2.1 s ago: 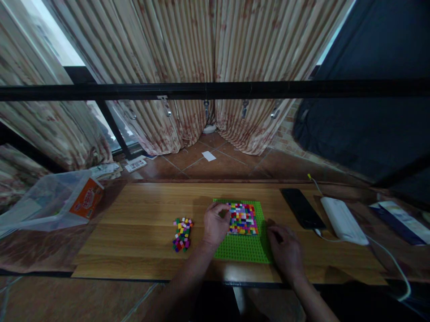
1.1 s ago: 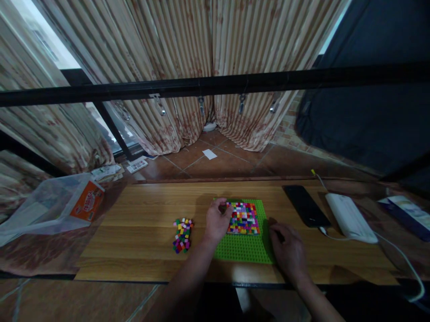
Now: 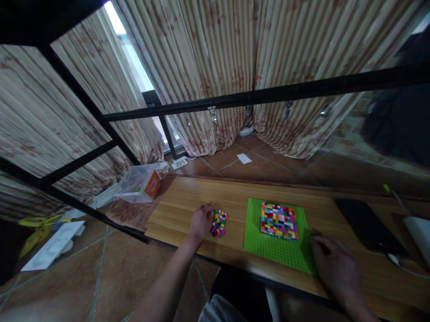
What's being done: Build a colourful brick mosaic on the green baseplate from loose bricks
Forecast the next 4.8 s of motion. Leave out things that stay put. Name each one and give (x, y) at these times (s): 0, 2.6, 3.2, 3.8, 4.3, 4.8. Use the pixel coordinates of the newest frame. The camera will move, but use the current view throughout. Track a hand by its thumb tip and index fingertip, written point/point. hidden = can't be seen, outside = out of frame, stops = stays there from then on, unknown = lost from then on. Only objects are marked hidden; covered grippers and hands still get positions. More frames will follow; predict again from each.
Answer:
small green brick: hidden (235, 236) (272, 240) hidden hidden hidden
left hand: (211, 215)/(215, 214) (242, 242)/(238, 239) (269, 236)/(270, 239) (261, 209)/(264, 211) (259, 210)/(264, 209) (257, 210)/(262, 206)
right hand: (314, 241)/(312, 240) (254, 254)/(251, 241) (282, 251)/(277, 249) (319, 249)/(317, 247) (314, 249)/(312, 248) (314, 250)/(311, 248)

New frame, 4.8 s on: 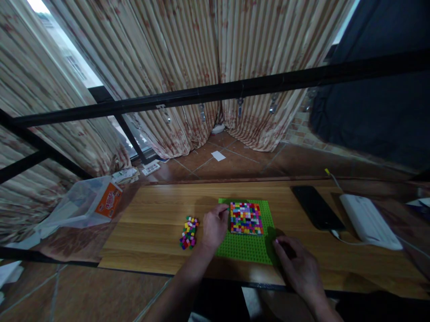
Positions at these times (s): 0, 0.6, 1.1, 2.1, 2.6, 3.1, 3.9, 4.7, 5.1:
small light pink brick: (277, 241) (277, 242) (276, 241) (279, 242) (256, 220) hidden hidden hidden hidden
left hand: (226, 213)/(230, 208) (229, 213)/(234, 210) (229, 213)/(233, 211) (231, 207)/(233, 210) (228, 223)/(228, 216) (237, 235)/(233, 217) (237, 238)/(235, 215) stops
right hand: (277, 245)/(276, 242) (277, 244)/(276, 243) (277, 245)/(276, 243) (277, 245)/(278, 238) (256, 224)/(254, 219) (236, 216)/(234, 217) (237, 214)/(234, 217) (240, 217)/(236, 217) (241, 220)/(235, 216)

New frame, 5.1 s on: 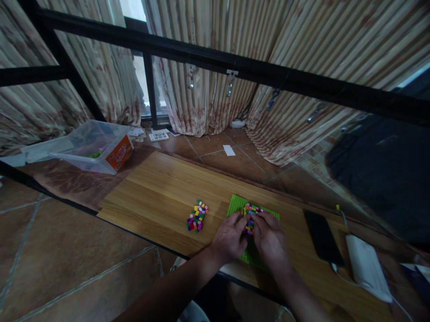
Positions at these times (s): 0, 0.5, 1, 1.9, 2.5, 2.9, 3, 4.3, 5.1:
small magenta brick: hidden hidden hidden hidden hidden (242, 235) (247, 236) (251, 243) hidden
left hand: (247, 240)/(251, 216) (243, 241)/(246, 219) (184, 241)/(189, 220) (203, 230)/(206, 213) (188, 242)/(190, 224) (204, 241)/(207, 240) (204, 233)/(207, 230) (247, 244)/(251, 249) (249, 215)/(250, 217)
right hand: (256, 223)/(249, 216) (254, 224)/(249, 217) (202, 234)/(200, 228) (237, 232)/(232, 232) (229, 247)/(225, 243) (244, 241)/(241, 234) (251, 240)/(248, 232) (257, 247)/(260, 225) (278, 244)/(272, 234)

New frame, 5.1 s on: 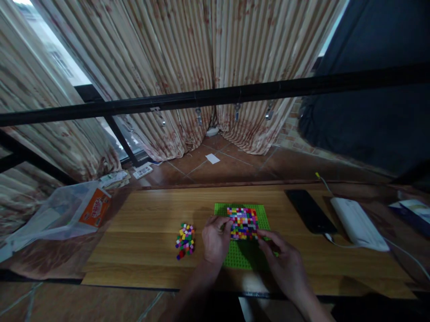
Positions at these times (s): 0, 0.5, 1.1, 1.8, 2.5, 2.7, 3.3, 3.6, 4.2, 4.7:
small yellow brick: hidden hidden hidden hidden hidden hidden hidden (201, 256) (216, 242) hidden
left hand: (230, 222)/(232, 223) (229, 222)/(232, 223) (227, 223)/(232, 222) (228, 223)/(233, 223) (177, 239)/(183, 232) (180, 237)/(184, 235) (180, 237)/(184, 235) (203, 255)/(202, 258) (218, 246)/(220, 239) (224, 237)/(228, 218)
right hand: (261, 241)/(256, 233) (256, 233)/(250, 228) (235, 215)/(235, 203) (234, 215)/(235, 204) (261, 238)/(263, 224) (260, 240)/(261, 223) (232, 243)/(230, 231) (206, 254)/(204, 249) (225, 233)/(223, 233) (227, 218)/(228, 221)

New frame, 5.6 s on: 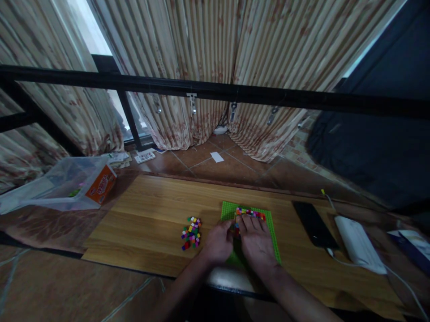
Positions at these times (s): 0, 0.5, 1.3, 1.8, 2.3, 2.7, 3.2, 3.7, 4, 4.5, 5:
small red brick: hidden (188, 244) (188, 244) (188, 244) (188, 244) hidden hidden hidden hidden (228, 226) (233, 220)
left hand: (231, 235)/(241, 221) (236, 230)/(240, 228) (242, 222)/(247, 222) (242, 222)/(247, 223) (231, 227)/(239, 220) (182, 250)/(186, 238) (186, 252)/(188, 247) (190, 245)/(193, 240) (188, 240)/(191, 236) (229, 226)/(228, 226) (236, 221)/(235, 222)
right hand: (245, 229)/(237, 219) (268, 249)/(261, 238) (273, 245)/(265, 237) (257, 234)/(248, 221) (262, 238)/(249, 222) (292, 254)/(288, 240) (264, 261)/(271, 239) (273, 254)/(274, 234) (285, 248)/(285, 234) stops

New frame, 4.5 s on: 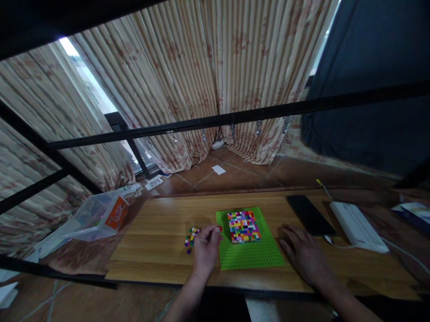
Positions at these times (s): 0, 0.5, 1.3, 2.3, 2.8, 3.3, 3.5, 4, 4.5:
small red brick: (220, 230) (225, 224) (228, 225) (230, 221) hidden hidden hidden hidden hidden
left hand: (219, 229)/(220, 230) (227, 224)/(228, 226) (229, 228)/(230, 227) (230, 222)/(231, 225) (232, 221)/(231, 224) (220, 229)/(222, 226) (194, 242)/(199, 237) (183, 249)/(188, 241) (186, 244)/(188, 246)

